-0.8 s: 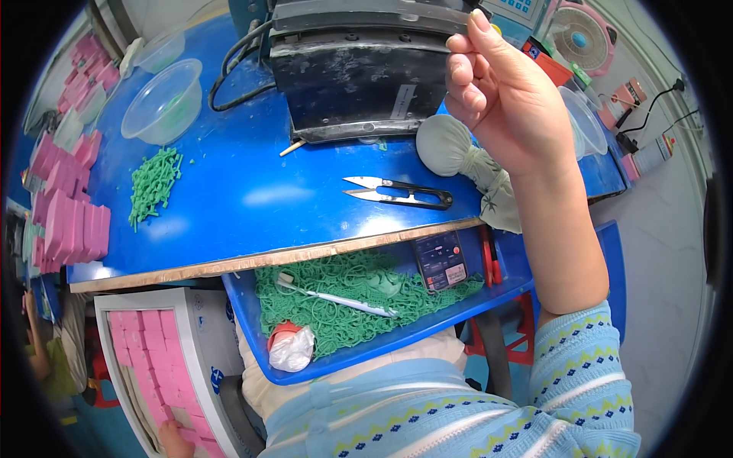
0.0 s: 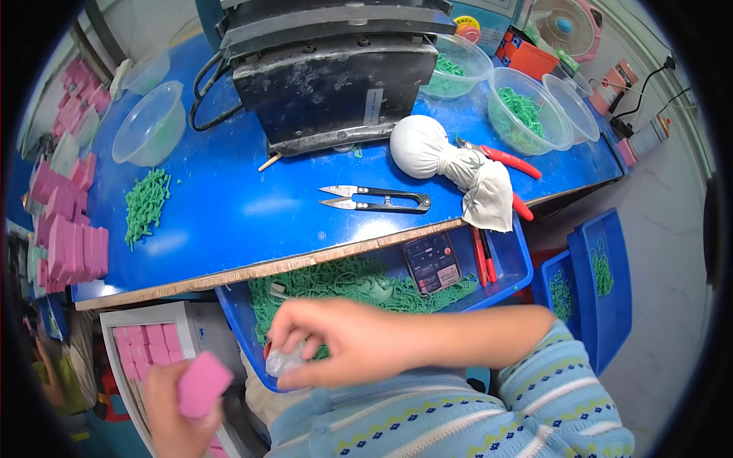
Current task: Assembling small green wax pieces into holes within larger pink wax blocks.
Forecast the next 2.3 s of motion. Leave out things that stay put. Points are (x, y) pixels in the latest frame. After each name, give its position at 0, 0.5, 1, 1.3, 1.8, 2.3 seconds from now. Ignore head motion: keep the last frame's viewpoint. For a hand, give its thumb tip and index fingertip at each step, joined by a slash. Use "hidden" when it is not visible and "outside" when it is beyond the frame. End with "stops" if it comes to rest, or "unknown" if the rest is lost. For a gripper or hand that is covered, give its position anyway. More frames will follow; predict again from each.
pink block mold with yellow and green inserts: (203, 385) (304, 328) (296, 321) (257, 347) (267, 361) (273, 364)
left hand: (209, 407)/(188, 375) (331, 352)/(301, 296) (316, 355)/(269, 290) (225, 359)/(252, 307) (229, 323)/(242, 310) (243, 318)/(256, 299)
right hand: (283, 385)/(285, 345) (290, 340)/(324, 325) (321, 296)/(301, 313) (301, 348)/(313, 366) (298, 359)/(296, 330) (287, 375)/(259, 349)

